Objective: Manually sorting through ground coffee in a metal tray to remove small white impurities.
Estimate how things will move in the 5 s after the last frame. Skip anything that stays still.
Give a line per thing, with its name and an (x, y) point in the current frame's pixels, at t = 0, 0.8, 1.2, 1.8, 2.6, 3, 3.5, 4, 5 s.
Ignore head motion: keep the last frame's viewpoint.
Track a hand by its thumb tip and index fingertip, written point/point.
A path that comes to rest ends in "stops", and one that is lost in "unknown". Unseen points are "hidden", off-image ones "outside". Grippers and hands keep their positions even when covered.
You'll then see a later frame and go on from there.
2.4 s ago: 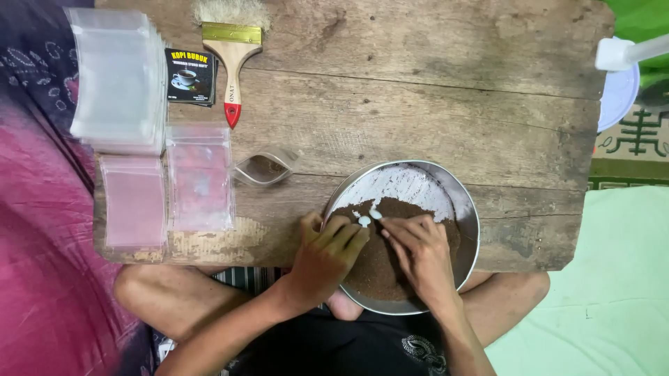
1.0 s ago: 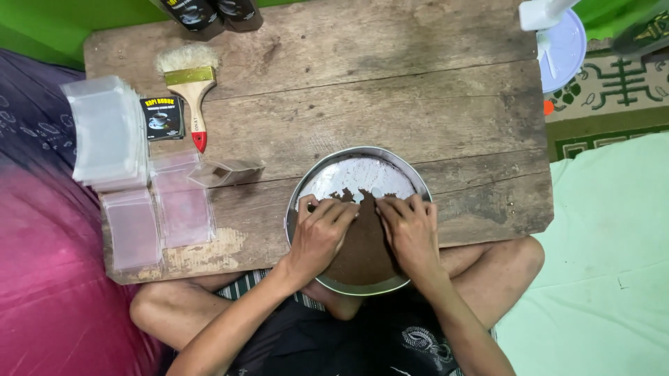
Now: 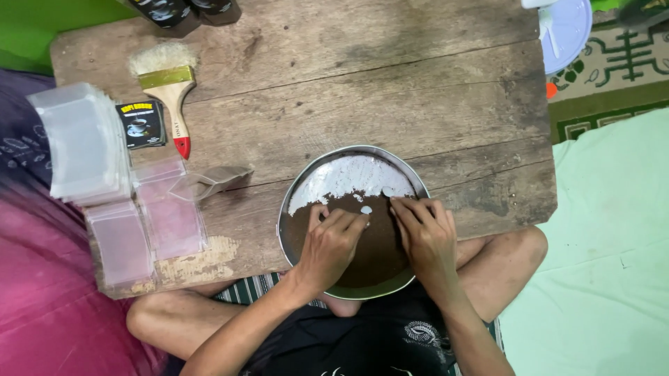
small white plastic spoon: (366, 211) (362, 209) (363, 217) (350, 195) (339, 204) (333, 205) (327, 195) (340, 206) (342, 227)
small white plastic spoon: (388, 195) (383, 191) (381, 202) (372, 193) (359, 182) (344, 180) (346, 199) (370, 194) (361, 234)
left hand: (362, 223)/(369, 218) (358, 221)/(366, 214) (358, 232)/(366, 225) (346, 207)/(355, 204) (341, 211)/(347, 210) (331, 212)/(337, 212) (321, 197)/(328, 195) (339, 212)/(343, 207) (331, 237)/(337, 227)
right hand: (392, 213)/(387, 200) (384, 202)/(382, 193) (381, 214)/(379, 205) (376, 206)/(373, 201) (363, 189)/(362, 185) (347, 186)/(346, 182) (351, 214)/(349, 206) (372, 205)/(371, 199) (370, 237)/(368, 227)

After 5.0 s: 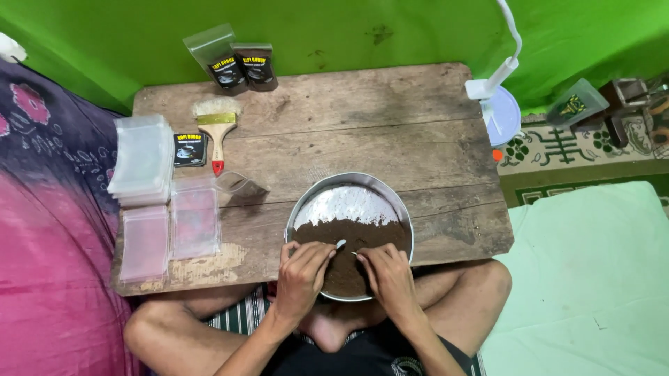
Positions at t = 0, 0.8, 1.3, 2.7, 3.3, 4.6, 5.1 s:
small white plastic spoon: (340, 244) (335, 242) (340, 253) (342, 244) (339, 240) (353, 240) (347, 246)
small white plastic spoon: (355, 254) (365, 240) (364, 247) (360, 239) (356, 247) (368, 245) (361, 242)
left hand: (330, 253)/(336, 243) (330, 251)/(332, 242) (336, 256)/(340, 247) (333, 250)/(338, 242) (332, 244)/(336, 232) (344, 243)/(349, 231) (341, 252)/(344, 243)
right hand: (362, 256)/(361, 249) (373, 246)/(372, 239) (370, 252)/(366, 245) (369, 247)/(364, 237) (366, 257)/(358, 240) (377, 247)/(375, 236) (372, 250)/(367, 240)

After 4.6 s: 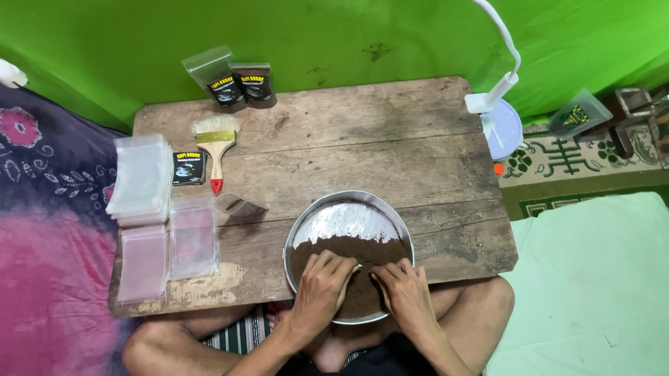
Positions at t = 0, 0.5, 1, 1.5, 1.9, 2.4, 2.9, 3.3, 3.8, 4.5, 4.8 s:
small white plastic spoon: (356, 266) (350, 273) (343, 266) (344, 263) (344, 258) (334, 249) (334, 249) (334, 247) (335, 246) (335, 249) (335, 253)
small white plastic spoon: (372, 272) (365, 268) (365, 271) (370, 266) (371, 261) (362, 273) (376, 258) (376, 249) (367, 248) (370, 275) (366, 278)
left hand: (347, 269)/(352, 257) (345, 279)/(347, 270) (336, 272)/(341, 261) (334, 269)/(337, 263) (334, 263)/(334, 263) (325, 251)/(329, 250) (328, 251)/(328, 248) (329, 247)/(332, 248) (330, 248)/(332, 248) (330, 251)/(332, 251) (328, 253)/(331, 253)
right hand: (381, 274)/(378, 262) (375, 277)/(371, 267) (371, 276)/(367, 269) (378, 272)/(377, 265) (380, 262)/(376, 262) (370, 283)/(364, 278) (388, 275)/(383, 262) (383, 259)/(378, 254) (371, 260)/(366, 255) (379, 277)/(373, 277) (373, 278)/(369, 281)

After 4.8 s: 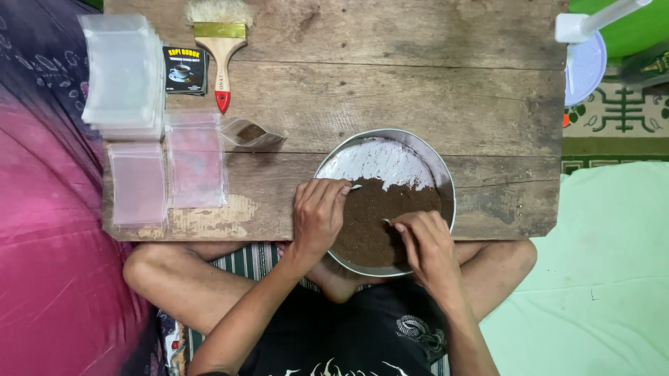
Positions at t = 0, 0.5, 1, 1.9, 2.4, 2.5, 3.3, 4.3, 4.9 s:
small white plastic spoon: (354, 187) (350, 206) (362, 215) (377, 214) (371, 223) (369, 223) (370, 214) (361, 215) (363, 215)
small white plastic spoon: (389, 221) (393, 205) (388, 224) (402, 218) (399, 227) (393, 230) (394, 217) stops
left hand: (346, 186)/(349, 185) (349, 221)/(352, 218) (350, 226)/(359, 215) (366, 220)/(373, 211) (362, 227)/(368, 217) (364, 226)/(368, 215) (363, 219)/(368, 215) (353, 221)/(356, 213) (357, 223)/(361, 215)
right hand: (397, 223)/(392, 224) (402, 218)/(396, 209) (391, 230)/(391, 222) (409, 226)/(408, 216) (408, 234)/(408, 227) (401, 235)/(399, 229) (394, 217)/(391, 211) (398, 223)/(398, 211) (397, 225)/(397, 216)

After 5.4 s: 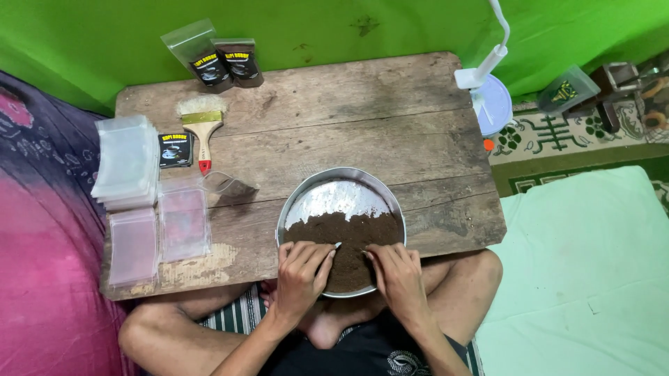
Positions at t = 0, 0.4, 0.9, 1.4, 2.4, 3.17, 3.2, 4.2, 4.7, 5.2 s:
small white plastic spoon: (337, 245) (332, 246) (333, 251) (326, 247) (318, 242) (339, 249) (336, 247) (340, 241) stops
small white plastic spoon: (365, 252) (358, 252) (357, 250) (361, 251) (385, 240) (368, 247) (374, 243) (378, 236) (377, 247) (382, 260)
left hand: (331, 254)/(333, 246) (326, 257)/(328, 247) (326, 261)/(329, 251) (331, 258)/(334, 251) (314, 247)/(316, 238) (333, 256)/(336, 246) (331, 254)/(334, 245) (334, 251)/(337, 241) (340, 257)/(344, 248) (335, 251)/(339, 247)
right hand: (370, 257)/(368, 245) (367, 258)/(365, 246) (362, 256)/(360, 245) (365, 256)/(363, 247) (390, 245)/(393, 234) (376, 253)/(376, 241) (382, 251)/(383, 238) (383, 253)/(382, 234) (383, 262)/(381, 244) (391, 264)/(387, 260)

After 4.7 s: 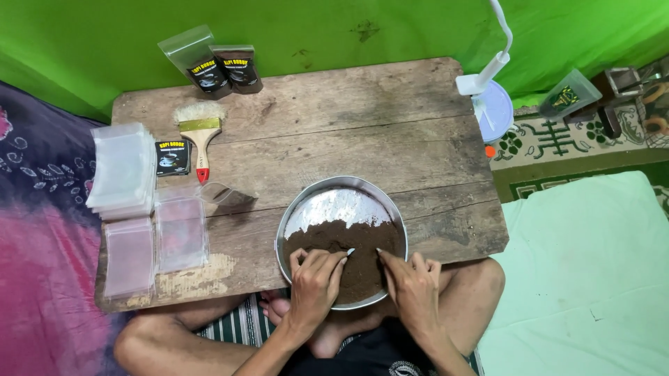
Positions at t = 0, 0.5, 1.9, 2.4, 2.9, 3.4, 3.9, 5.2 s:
small white plastic spoon: (348, 253) (344, 250) (352, 251) (353, 252) (355, 251) (354, 251) (353, 251) (317, 255)
small white plastic spoon: (378, 251) (383, 264) (379, 254) (384, 252) (382, 257) (382, 264) (382, 254) (337, 251)
left hand: (341, 262)/(345, 253) (336, 256)/(339, 252) (346, 257)/(347, 252) (347, 259)/(348, 252) (349, 257)/(350, 252) (348, 257)/(349, 251) (347, 257)/(348, 251) (316, 257)/(315, 255)
right hand: (384, 266)/(383, 248) (393, 268)/(388, 263) (385, 262)/(385, 249) (391, 262)/(391, 248) (387, 264)/(386, 250) (386, 267)/(387, 259) (386, 259)/(388, 251) (345, 260)/(337, 256)

